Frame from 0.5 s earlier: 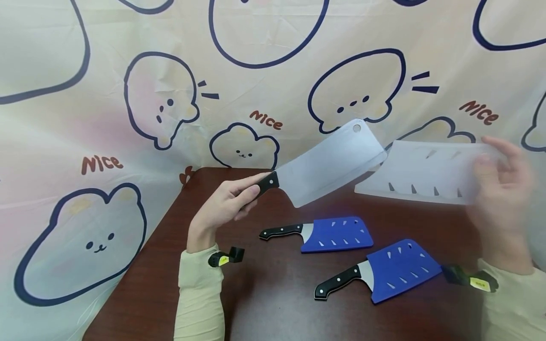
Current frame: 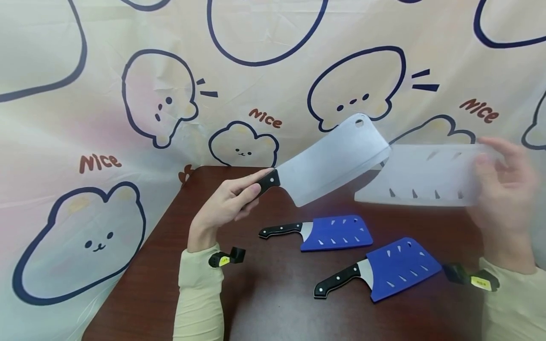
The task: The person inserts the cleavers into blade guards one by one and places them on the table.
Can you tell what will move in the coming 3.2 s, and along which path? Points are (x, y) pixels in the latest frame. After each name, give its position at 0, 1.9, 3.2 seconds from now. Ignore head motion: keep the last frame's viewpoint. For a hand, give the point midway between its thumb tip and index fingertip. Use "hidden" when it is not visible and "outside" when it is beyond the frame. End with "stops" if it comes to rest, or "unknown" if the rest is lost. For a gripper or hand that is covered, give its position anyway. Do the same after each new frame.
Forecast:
steel cleaver with black handle: (326, 163) (356, 204) (309, 205)
translucent white blade guard: (429, 174) (381, 200) (322, 204)
left hand: (262, 181) (288, 202) (267, 205)
right hand: (474, 144) (425, 159) (348, 199)

